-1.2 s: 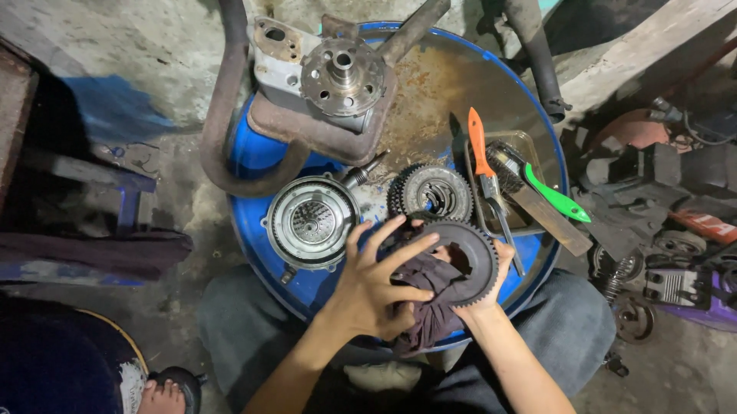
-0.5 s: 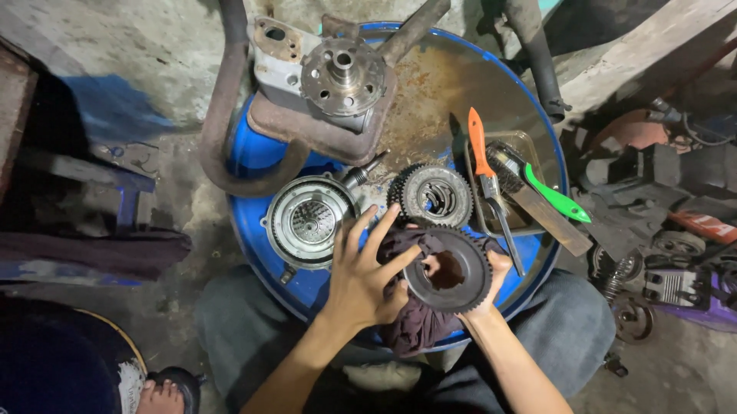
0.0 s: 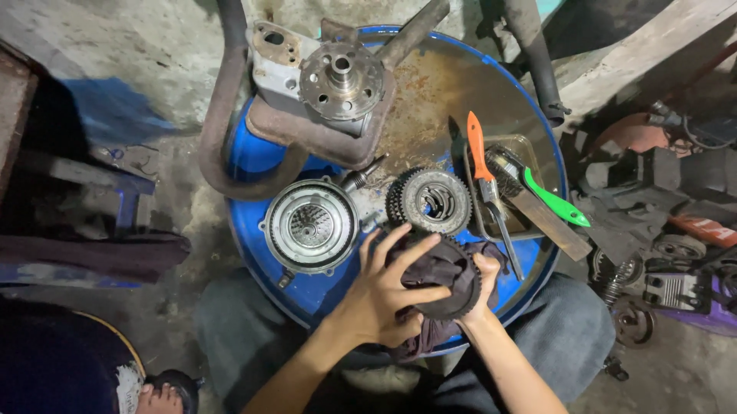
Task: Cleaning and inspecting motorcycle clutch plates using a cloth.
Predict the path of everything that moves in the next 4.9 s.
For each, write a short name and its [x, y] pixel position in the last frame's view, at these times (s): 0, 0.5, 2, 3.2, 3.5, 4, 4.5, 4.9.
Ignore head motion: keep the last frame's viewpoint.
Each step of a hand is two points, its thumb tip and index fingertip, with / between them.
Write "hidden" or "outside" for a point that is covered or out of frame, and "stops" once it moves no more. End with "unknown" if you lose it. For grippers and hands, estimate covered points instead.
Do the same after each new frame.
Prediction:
dark steel ring gear: [438, 276] [452, 265] [449, 263] [439, 270] [452, 263] [440, 278] [441, 271] [451, 262]
dark purple cloth: [431, 299] [419, 305] [416, 308] [427, 306] [414, 308] [409, 316] [430, 305] [415, 310]
left hand: [426, 313]/[449, 293] [409, 307]/[422, 295] [401, 294]/[410, 289] [413, 322]/[434, 316] [409, 298]/[412, 290] [406, 288]/[421, 255] [416, 327]/[440, 316] [397, 287]/[406, 278]
right hand: [481, 265]/[443, 264] [488, 256]/[441, 248] [484, 245]/[430, 232] [479, 244]/[435, 244] [484, 246]/[442, 238] [480, 256]/[424, 248] [479, 244]/[431, 237] [492, 232]/[443, 240]

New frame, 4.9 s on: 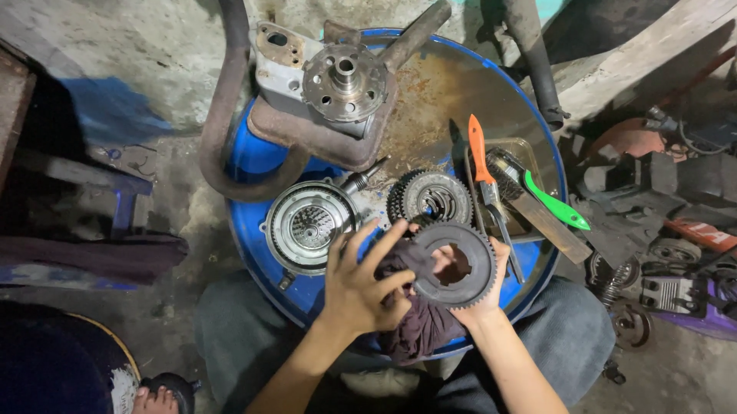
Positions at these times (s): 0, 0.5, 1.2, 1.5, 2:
dark steel ring gear: [453, 265] [439, 275] [452, 265] [448, 269] [441, 272]
left hand: [399, 290]/[408, 281] [408, 291]/[421, 257] [410, 312]/[413, 298] [406, 284]/[418, 255] [419, 323]/[442, 306]
right hand: [493, 235]/[445, 242] [480, 252]/[429, 245] [484, 253]/[434, 246] [482, 253]/[432, 248] [480, 245]/[436, 237]

